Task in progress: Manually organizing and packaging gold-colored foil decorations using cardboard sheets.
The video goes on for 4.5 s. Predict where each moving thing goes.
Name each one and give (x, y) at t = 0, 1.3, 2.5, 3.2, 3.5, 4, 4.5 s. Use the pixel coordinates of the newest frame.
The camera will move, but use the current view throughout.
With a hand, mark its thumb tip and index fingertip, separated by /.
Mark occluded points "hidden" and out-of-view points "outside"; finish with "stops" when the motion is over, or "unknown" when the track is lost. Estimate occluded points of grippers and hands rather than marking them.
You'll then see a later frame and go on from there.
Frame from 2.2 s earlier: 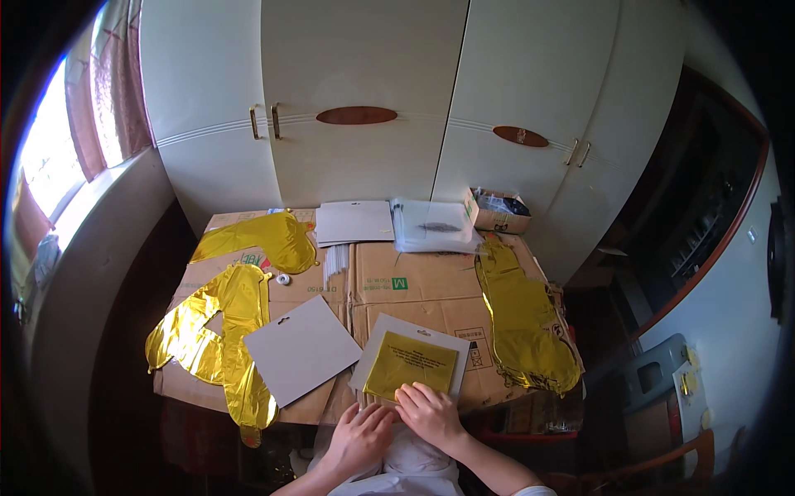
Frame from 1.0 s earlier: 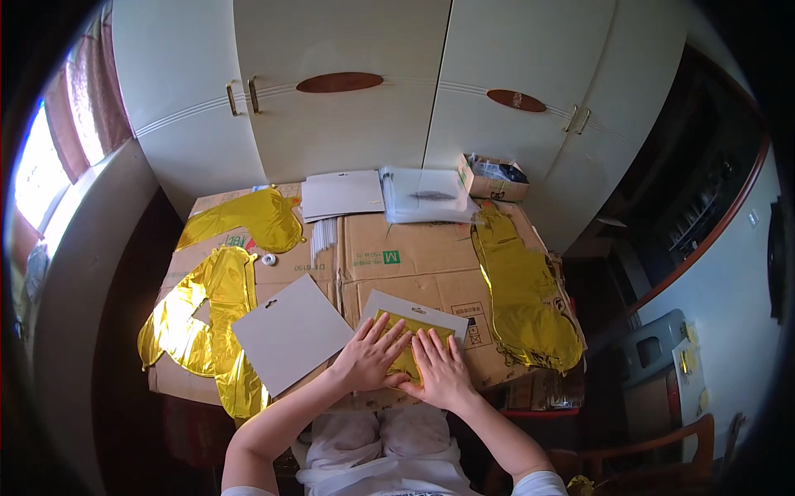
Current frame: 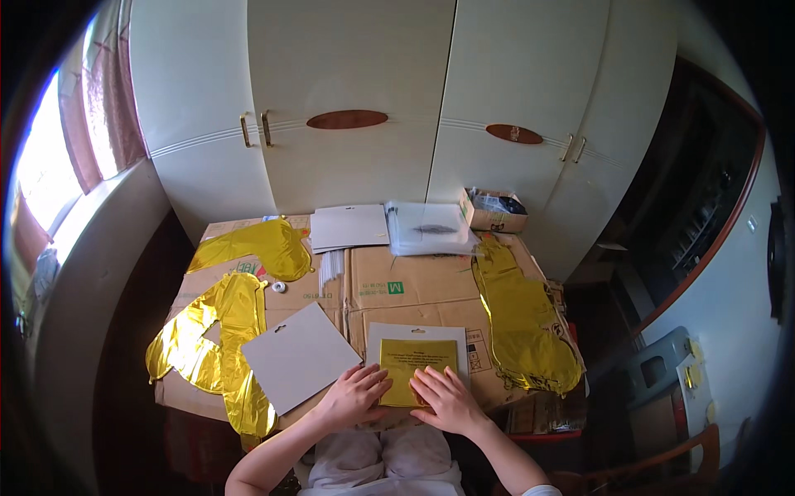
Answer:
clear packet with folded gold foil and white card: (417, 368) (415, 362) (416, 354) stops
thin translucent straw: hidden (343, 300) (390, 405) (371, 370) (374, 362) stops
left hand: (387, 410)/(389, 381) (350, 327)/(346, 322) (378, 425)/(369, 426) (368, 402)/(365, 396) (365, 393)/(366, 385) (371, 406)/(374, 397) (359, 409)/(371, 395)
right hand: (412, 412)/(414, 380) (407, 399)/(409, 390) (407, 390)/(407, 383) (406, 390)/(406, 386) (406, 391)/(406, 386) (411, 392)/(411, 384) (376, 405)/(379, 401)

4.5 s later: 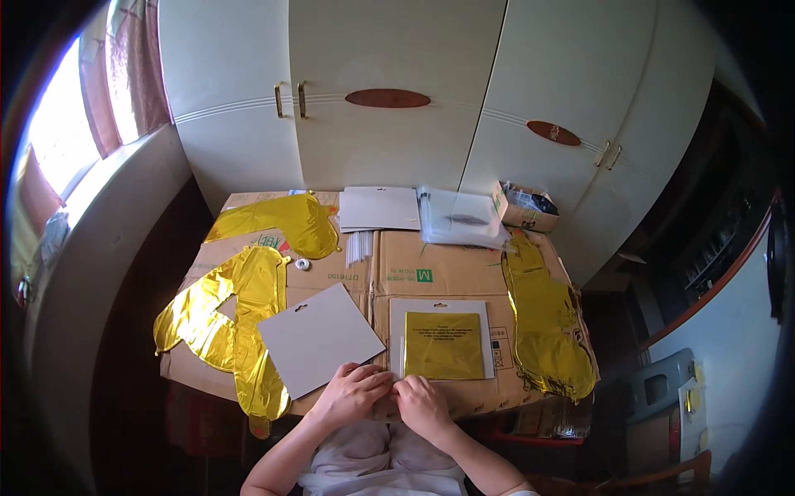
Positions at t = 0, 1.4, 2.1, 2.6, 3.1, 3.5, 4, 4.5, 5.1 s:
thin adhesive backing strip: hidden (473, 394) (424, 471) (353, 468) (339, 452) hidden hidden hidden hidden
left hand: (376, 398)/(391, 385) (376, 401)/(389, 386) (410, 463)/(419, 430) (352, 469)/(354, 456) (338, 451)/(336, 448) (262, 430)/(260, 427) (293, 464)/(291, 460) (282, 462)/(276, 455) (367, 447)/(368, 440)
right hand: (394, 395)/(398, 392) (497, 391)/(497, 393) (443, 467)/(445, 466) (369, 456)/(364, 460) (352, 446)/(348, 448) (356, 452)/(355, 452) (379, 467)/(377, 464) (452, 424)/(455, 403) (475, 388)/(478, 378)

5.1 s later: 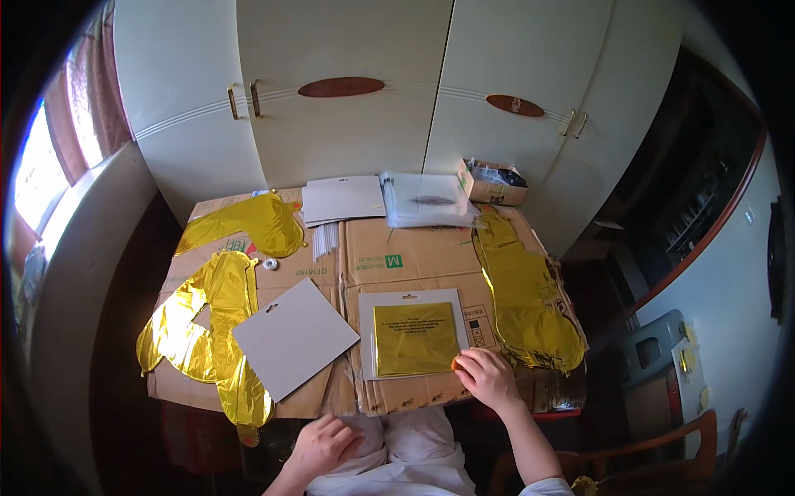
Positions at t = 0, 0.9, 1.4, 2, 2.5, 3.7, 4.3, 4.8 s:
clear packet with folded gold foil and white card: (414, 336) (414, 335) (413, 335) (416, 337) (419, 338) (421, 358) stops
left hand: (358, 443)/(357, 436) (358, 402)/(370, 390) (356, 404)/(369, 394) (359, 408)/(371, 396) (362, 410)/(377, 396) (376, 409)/(374, 407) (375, 400)/(369, 404) (378, 395)/(371, 401)
right hand: (460, 370)/(461, 360) (459, 367)/(461, 363) (456, 367)/(460, 364) (460, 373)/(463, 368) (466, 370)/(467, 368) (472, 400)/(481, 392) (471, 386)/(480, 389) (471, 386)/(480, 387)

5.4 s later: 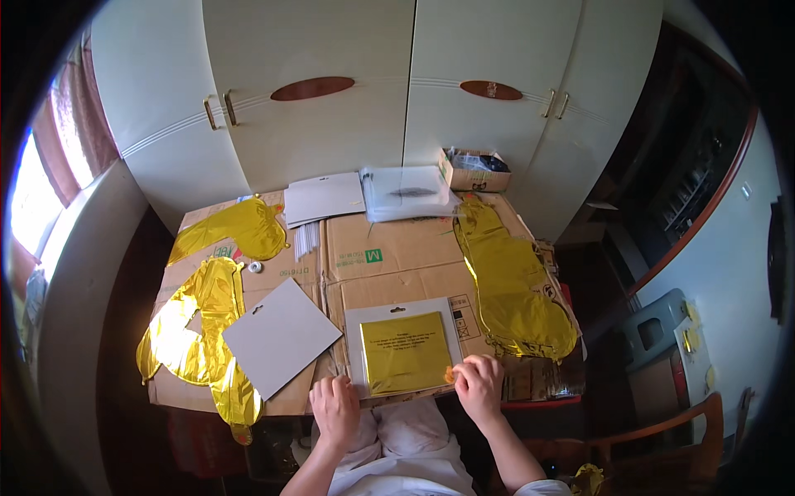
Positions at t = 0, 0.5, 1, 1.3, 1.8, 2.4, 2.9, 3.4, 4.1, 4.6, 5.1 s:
left hand: (351, 387)/(348, 381) (436, 419)/(427, 383) (415, 422)/(401, 383) (413, 424)/(401, 385) (388, 427)/(364, 386) (381, 424)/(359, 384) (355, 368)/(330, 324) (353, 364)/(344, 336) (350, 358)/(331, 339) (340, 357)/(312, 326) (338, 359)/(335, 347)
right hand: (461, 375)/(460, 370) (462, 375)/(459, 370) (428, 394)/(424, 377) (428, 397)/(429, 375) (459, 391)/(468, 368) (453, 332)/(447, 324) (460, 336)/(455, 320) (444, 342)/(446, 322) (445, 354)/(438, 338) (441, 362)/(435, 347) (448, 344)/(444, 335)

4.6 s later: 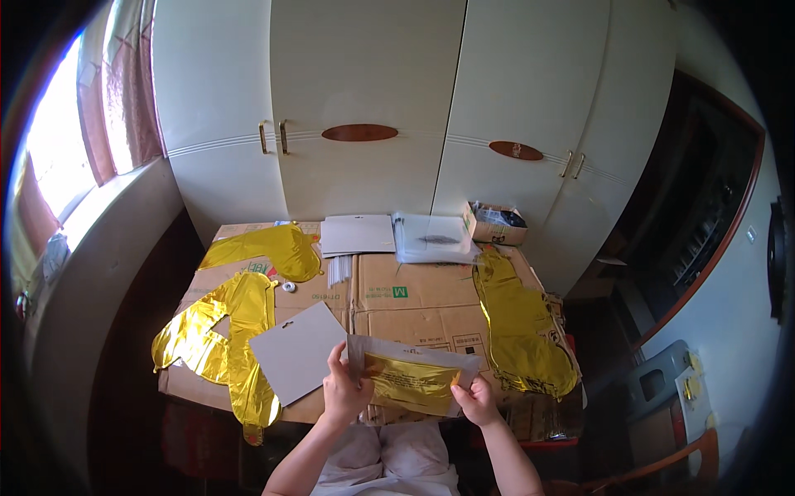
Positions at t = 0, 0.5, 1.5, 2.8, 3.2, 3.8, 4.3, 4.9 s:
clear packet with folded gold foil and white card: (411, 378) (411, 372) (524, 468) hidden hidden hidden hidden hidden
stack of packaged gold foil decorations: hidden hidden (559, 424) (559, 424) (559, 424) (559, 424) (548, 423) (536, 430)
left hand: (362, 375)/(342, 344) (361, 377)/(361, 364) (435, 458)/(448, 440) (408, 466)/(419, 456) (399, 465)/(407, 458) (381, 468)/(386, 463) (392, 465)/(399, 458) (367, 469)/(371, 463)
right hand: (453, 389)/(449, 376) (461, 372)/(459, 363) (567, 461)/(563, 457) (504, 427)/(509, 422) (505, 422)/(510, 418) (510, 423)/(515, 419) (540, 424)/(554, 412) (553, 425)/(566, 418)

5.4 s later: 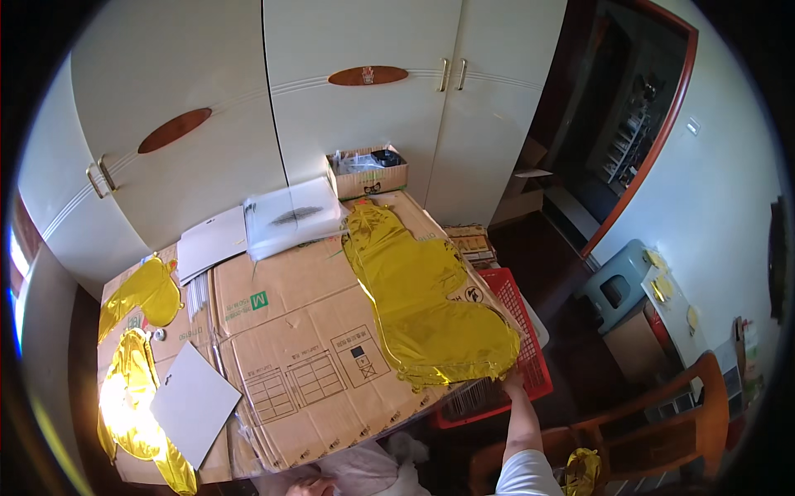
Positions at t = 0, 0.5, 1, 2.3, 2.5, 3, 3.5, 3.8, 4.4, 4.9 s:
white cardboard sheet with hang slot: (195, 403) (195, 403) (195, 403) (195, 403) (195, 403) (195, 403) (195, 403) (195, 403) (204, 384) (197, 374)
stack of packaged gold foil decorations: (475, 396) (474, 409) (470, 412) (467, 414) (466, 412) hidden hidden hidden hidden hidden
left hand: (333, 493)/(334, 483) (383, 480)/(385, 462) (441, 423)/(441, 417) (442, 418)/(442, 407) (444, 417)/(445, 404) (440, 435)/(427, 413) outside/(280, 495) (205, 479)/(190, 466) (197, 485)/(195, 485) (179, 483)/(169, 480)
right hand: (499, 369)/(507, 365) (501, 358)/(509, 351) (497, 354)/(505, 347) (491, 355)/(499, 349) (492, 355)/(499, 349) (491, 381)/(496, 375) (468, 394)/(474, 386) (326, 486)/(308, 470) (255, 405)/(247, 399) (205, 486)/(190, 476)

